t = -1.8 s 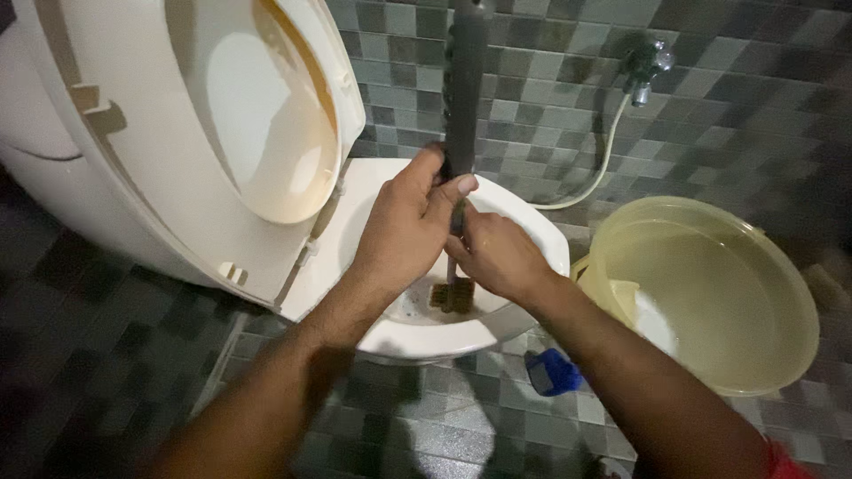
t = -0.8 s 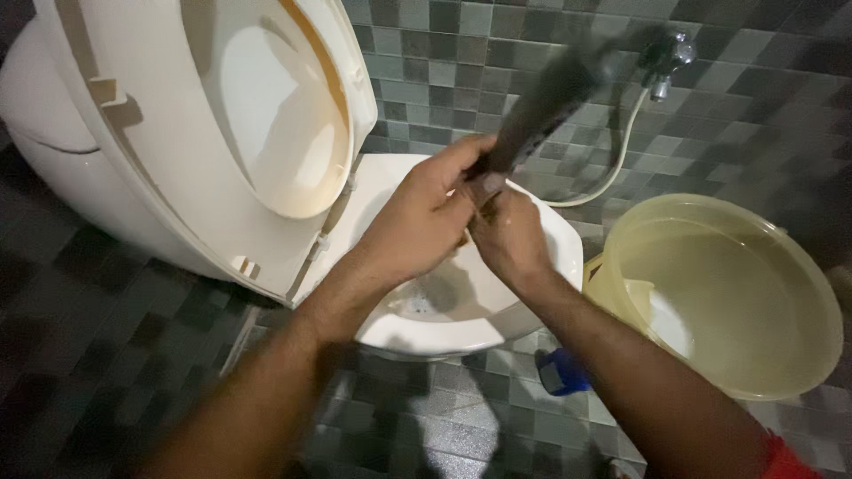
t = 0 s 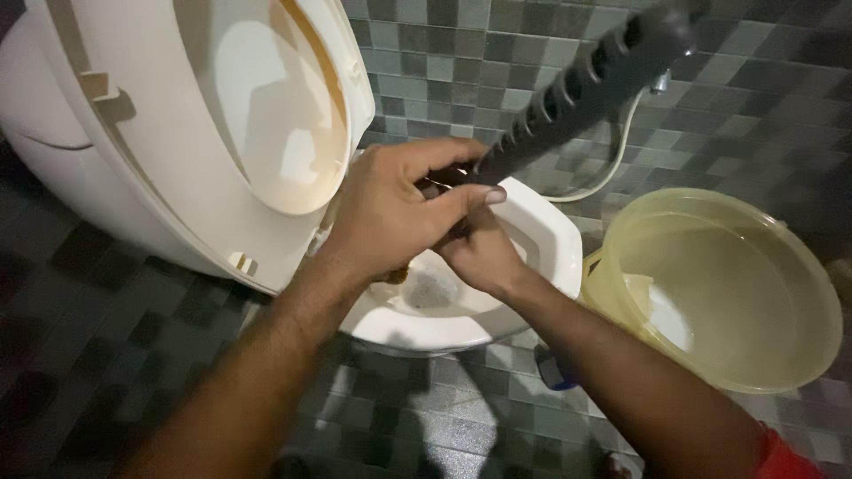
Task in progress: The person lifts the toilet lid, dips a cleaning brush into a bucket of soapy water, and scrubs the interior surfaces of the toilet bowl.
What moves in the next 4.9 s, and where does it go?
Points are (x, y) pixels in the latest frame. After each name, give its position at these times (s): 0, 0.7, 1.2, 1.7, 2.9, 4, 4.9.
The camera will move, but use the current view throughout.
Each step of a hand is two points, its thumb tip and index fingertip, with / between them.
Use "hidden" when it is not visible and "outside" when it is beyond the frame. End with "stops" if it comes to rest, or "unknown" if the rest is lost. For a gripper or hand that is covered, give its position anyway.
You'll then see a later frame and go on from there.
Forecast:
grey long-handled toilet brush: (487, 172) (494, 175) (491, 175) (482, 176) (460, 195) (453, 191) (449, 201)
left hand: (484, 202)/(477, 160) (488, 196)/(499, 150) (483, 197)/(494, 148) (482, 202)/(484, 158) (469, 214)/(479, 177) (457, 211)/(462, 194) (462, 212)/(451, 208)
right hand: (429, 232)/(428, 203) (447, 205)/(444, 194) (454, 198)/(439, 199) (428, 224)/(422, 202) (425, 233)/(416, 210) (422, 241)/(418, 235) (429, 252)/(437, 243)

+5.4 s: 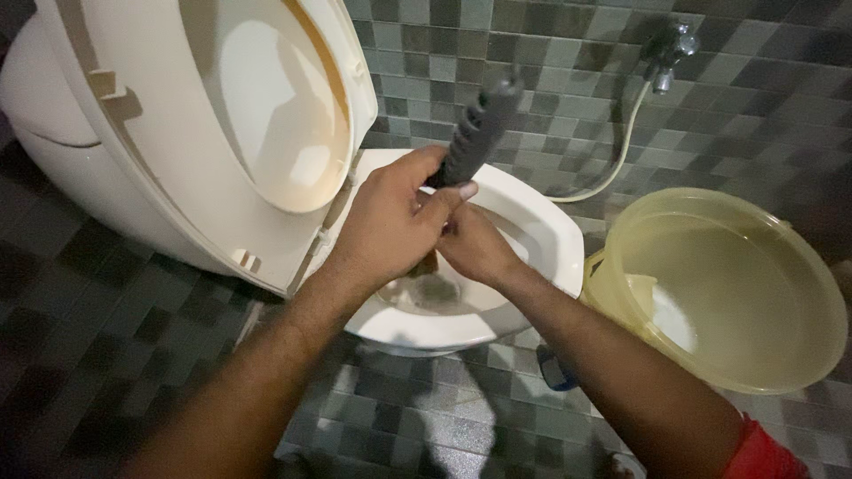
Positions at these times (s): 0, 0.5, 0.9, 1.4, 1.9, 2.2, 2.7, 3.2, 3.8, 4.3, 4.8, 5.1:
grey long-handled toilet brush: (449, 180) (440, 164) (447, 167) (461, 189) (465, 181) (453, 167) (428, 150) (393, 155) (409, 158) (415, 153) (451, 181) (418, 159)
left hand: (463, 194)/(458, 174) (463, 171)/(441, 175) (474, 178)/(458, 134) (451, 201)/(474, 160) (459, 200)/(478, 156) (474, 188)/(456, 151) (459, 161)/(428, 141) (410, 128)/(393, 143) (441, 161)/(436, 160) (443, 154)/(437, 150) (478, 202)/(468, 196) (439, 163)/(432, 158)
right hand: (423, 230)/(415, 199) (418, 235)/(419, 235) (421, 214)/(419, 200) (446, 211)/(448, 207) (441, 214)/(430, 208) (422, 222)/(414, 215) (409, 229)/(402, 233) (416, 217)/(419, 224) (443, 219)/(457, 189) (458, 214)/(469, 188) (461, 208)/(469, 196) (463, 218)/(468, 187)

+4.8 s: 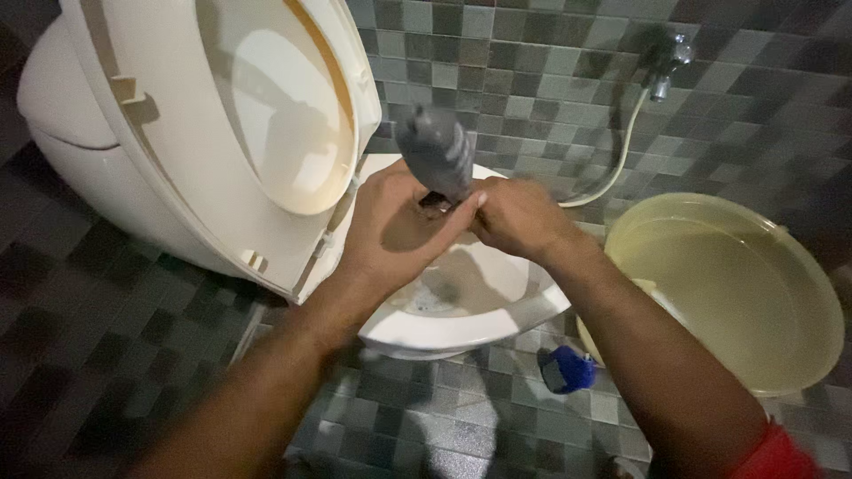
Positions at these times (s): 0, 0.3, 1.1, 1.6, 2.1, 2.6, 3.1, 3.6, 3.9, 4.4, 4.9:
grey long-handled toilet brush: (453, 186) (421, 165) (429, 159) (445, 171) (427, 152) (470, 164) (462, 165) (481, 176) (477, 174) (467, 181) (467, 174)
left hand: (480, 206)/(470, 200) (443, 168)/(435, 164) (451, 159)/(450, 159) (471, 182)/(461, 166) (435, 141)/(443, 159) (472, 176)/(463, 203) (465, 163)/(481, 193) (486, 192)/(459, 216) (482, 190)/(467, 222) (492, 202)/(491, 191) (476, 195)/(480, 184)
right hand: (462, 213)/(470, 201) (465, 223)/(469, 193) (466, 222)/(470, 193) (468, 224)/(476, 211) (432, 237)/(459, 231) (416, 235)/(414, 220) (439, 237)/(446, 225) (423, 241)/(416, 221) (431, 244)/(425, 231) (467, 230)/(480, 218) (459, 230)/(473, 219)

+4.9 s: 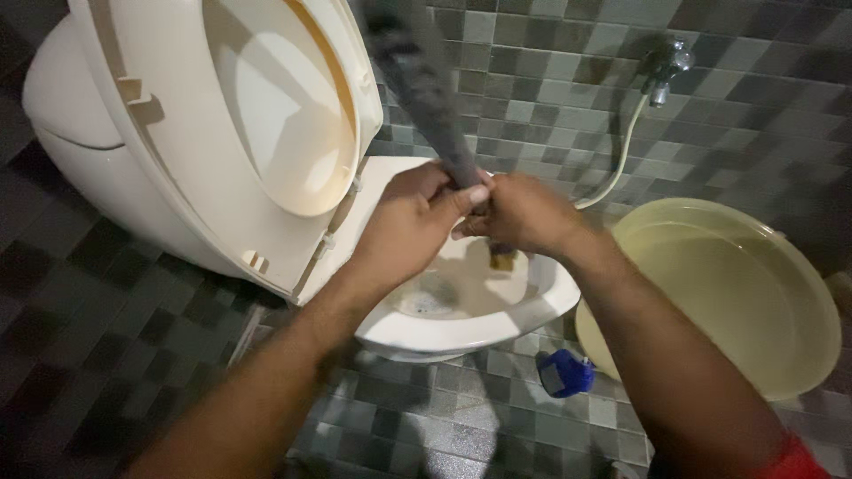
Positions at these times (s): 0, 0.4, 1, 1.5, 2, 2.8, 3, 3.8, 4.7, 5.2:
grey long-handled toilet brush: (465, 176) (452, 172) (455, 163) (481, 194) (500, 208) (475, 173) (471, 172) (490, 188) (475, 186) (440, 166)
left hand: (473, 197)/(477, 186) (464, 189)/(471, 177) (470, 175)/(475, 162) (484, 210)/(488, 175) (495, 223)/(505, 187) (477, 192)/(484, 158) (477, 187)/(483, 160) (484, 209)/(485, 180) (477, 211)/(472, 180) (456, 183)/(432, 173)
right hand: (456, 231)/(470, 220) (460, 220)/(467, 206) (457, 213)/(467, 205) (457, 217)/(457, 204) (443, 244)/(436, 230) (463, 214)/(469, 201) (464, 206)/(470, 202) (429, 227)/(423, 202) (422, 230)/(419, 209) (424, 219)/(422, 196)

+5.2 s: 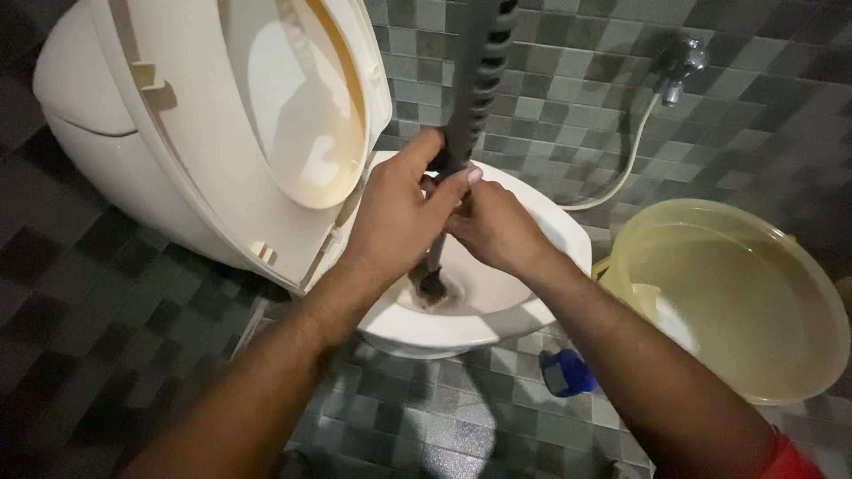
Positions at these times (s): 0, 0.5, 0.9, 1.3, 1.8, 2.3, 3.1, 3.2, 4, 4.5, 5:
grey long-handled toilet brush: (454, 160) (469, 152) (468, 163) (471, 145) (467, 162) (470, 158) (486, 157) (482, 157) (565, 193) (542, 185) (544, 176)
left hand: (471, 177)/(446, 167) (474, 165)/(471, 110) (478, 183)/(472, 145) (486, 158)/(481, 114) (478, 180)/(475, 161) (478, 177)/(482, 157) (490, 176)/(497, 150) (492, 173)/(505, 145) (560, 216)/(594, 145) (546, 212)/(559, 137) (542, 209)/(551, 130)
right hand: (435, 213)/(434, 190) (459, 188)/(466, 177) (463, 203)/(469, 202) (469, 183)/(476, 179) (469, 200)/(476, 192) (466, 205)/(474, 186) (475, 205)/(488, 194) (474, 205)/(486, 190) (543, 233)/(540, 217) (529, 222)/(532, 211) (529, 214)/(534, 203)

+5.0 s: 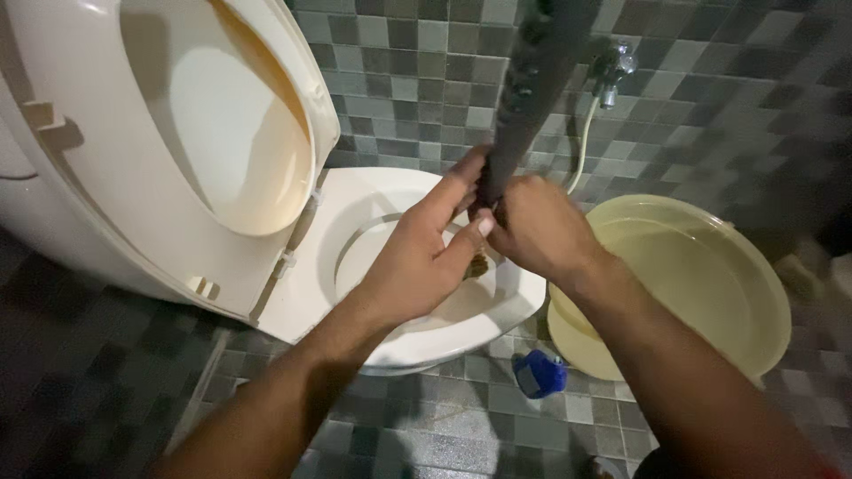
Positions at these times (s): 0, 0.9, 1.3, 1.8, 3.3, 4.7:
grey long-handled toilet brush: (491, 186) (490, 198) (493, 181) (495, 185) (484, 185) (469, 192)
left hand: (490, 221)/(491, 143) (480, 247)/(482, 169) (481, 237)/(483, 140) (482, 239)/(488, 152) (467, 226)/(473, 161) (479, 213)/(468, 193)
right hand: (483, 224)/(487, 213) (471, 228)/(477, 226) (481, 211)/(495, 214) (479, 212)/(492, 217) (467, 217)/(476, 214) (449, 246)/(448, 229)

